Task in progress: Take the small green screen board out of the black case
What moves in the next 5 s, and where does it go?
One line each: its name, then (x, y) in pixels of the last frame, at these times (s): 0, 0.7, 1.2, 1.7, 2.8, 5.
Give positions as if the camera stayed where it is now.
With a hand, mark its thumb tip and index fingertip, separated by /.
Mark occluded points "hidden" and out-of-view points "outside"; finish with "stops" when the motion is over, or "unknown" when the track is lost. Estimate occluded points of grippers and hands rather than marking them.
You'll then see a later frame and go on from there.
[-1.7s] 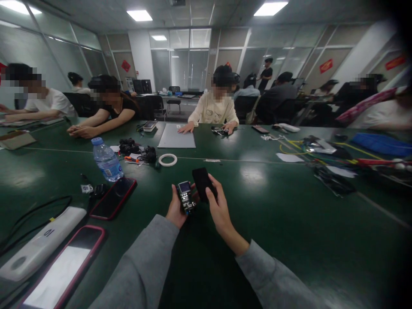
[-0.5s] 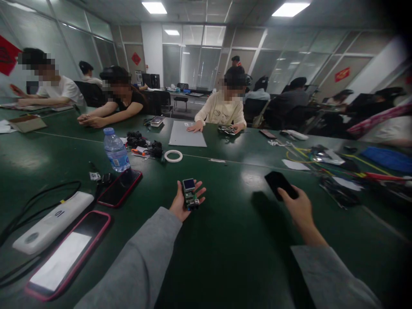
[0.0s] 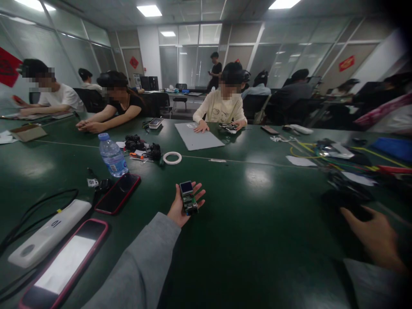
small green circuit board with screen: (189, 197) (190, 199) (195, 200) (204, 196) (211, 203) hidden
black plastic case: (306, 193) (356, 210) stops
left hand: (179, 184)/(194, 182) (181, 184)/(197, 184) (184, 183)/(201, 184) (203, 195)/(197, 184) (199, 191)/(202, 186) unknown

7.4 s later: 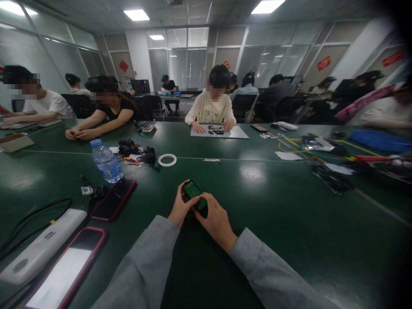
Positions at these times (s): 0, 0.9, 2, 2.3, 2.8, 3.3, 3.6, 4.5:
small green circuit board with screen: (194, 195) (196, 198) (193, 197) (192, 197) (191, 198) (184, 199) stops
black plastic case: (195, 197) (197, 200) (194, 198) (192, 199) (190, 201) (205, 189) (200, 193) (200, 192)
left hand: (199, 198)/(189, 182) (194, 192)/(189, 183) (190, 189)/(190, 181) (182, 186)/(197, 187) (175, 185)/(194, 186) (172, 185)/(188, 184) (175, 185)/(191, 186) (176, 185)/(192, 184)
right hand: (196, 209)/(200, 197) (198, 209)/(199, 196) (200, 201)/(201, 191) (192, 208)/(195, 190) (190, 212)/(195, 193) (205, 201)/(211, 186) (203, 201)/(205, 186) (200, 204)/(207, 186)

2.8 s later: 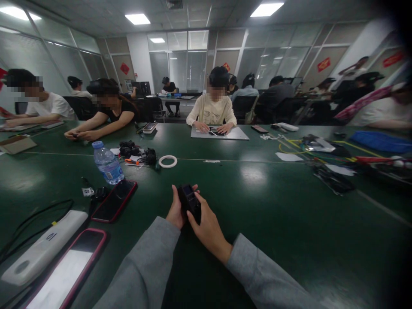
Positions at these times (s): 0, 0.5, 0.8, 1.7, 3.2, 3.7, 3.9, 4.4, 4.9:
black plastic case: (191, 203) (206, 191) (200, 194) (201, 194) hidden hidden (331, 199) stops
right hand: (191, 213)/(195, 195) (205, 203)/(212, 187) (203, 203)/(205, 187) (201, 205)/(207, 187) unknown

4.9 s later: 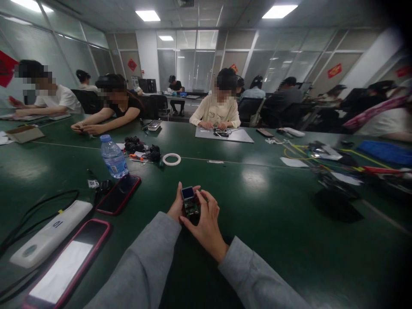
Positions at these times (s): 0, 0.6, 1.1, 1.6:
small green circuit board with screen: (191, 202) (190, 202) (197, 196) (208, 197)
left hand: (182, 183)/(200, 187) (182, 184)/(199, 187) (182, 182)/(199, 185) (196, 190)/(203, 191)
right hand: (185, 216)/(198, 192) (188, 217)/(195, 192) (196, 205)/(200, 189) (213, 197)/(198, 197)

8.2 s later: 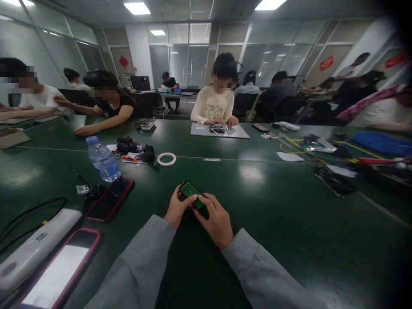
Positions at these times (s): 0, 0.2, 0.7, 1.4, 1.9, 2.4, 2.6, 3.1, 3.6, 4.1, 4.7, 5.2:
small green circuit board with screen: (192, 196) (197, 192) (195, 193) (194, 192) (195, 192) (190, 195) (190, 196) (194, 195) hidden hidden (185, 197) (184, 198)
left hand: (195, 194)/(188, 184) (191, 191)/(190, 185) (196, 196)/(195, 187) (195, 196)/(193, 188) (195, 195)/(192, 187) (178, 185)/(195, 186) (177, 184)/(193, 186) (180, 185)/(196, 192) (185, 187)/(194, 191) (178, 186)/(195, 190) (174, 185)/(193, 186) (174, 184)/(192, 184)
right hand: (198, 208)/(197, 196) (199, 206)/(203, 195) (206, 193)/(200, 193) (201, 201)/(199, 191) (201, 201)/(199, 192) (196, 203)/(191, 198) (194, 202)/(193, 196) (188, 213)/(196, 194) (191, 211)/(197, 195) (194, 209)/(201, 194) (212, 193)/(207, 183) (207, 196)/(204, 187)

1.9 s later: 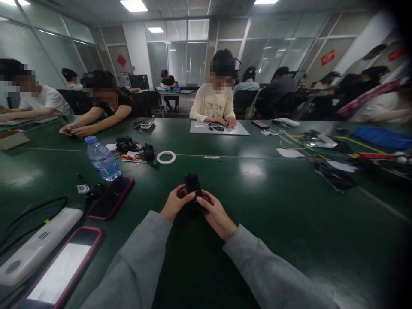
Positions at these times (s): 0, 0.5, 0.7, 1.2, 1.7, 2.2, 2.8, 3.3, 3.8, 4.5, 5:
small green circuit board with screen: (194, 191) (189, 194) (189, 195) (193, 194) hidden hidden (184, 196) (183, 197) (183, 197) (179, 197) (180, 200)
black plastic case: (194, 192) (189, 197) (189, 199) (192, 199) (194, 200) (194, 200) (200, 195) (199, 196) (211, 191) (221, 191) (262, 194)
left hand: (194, 193)/(191, 186) (177, 184)/(194, 184) (176, 183)/(192, 185) (180, 184)/(195, 190) (184, 186)/(193, 189) (177, 185)/(195, 189) (173, 184)/(192, 184) (173, 183)/(191, 183) (171, 184)/(188, 182) stops
right hand: (200, 200)/(198, 190) (195, 201)/(190, 196) (193, 201)/(192, 195) (187, 211)/(195, 193) (191, 209)/(196, 194) (193, 207)/(200, 192) (211, 191)/(206, 181) (206, 194)/(203, 185) (218, 190)/(214, 184) (223, 197)/(229, 185) unknown

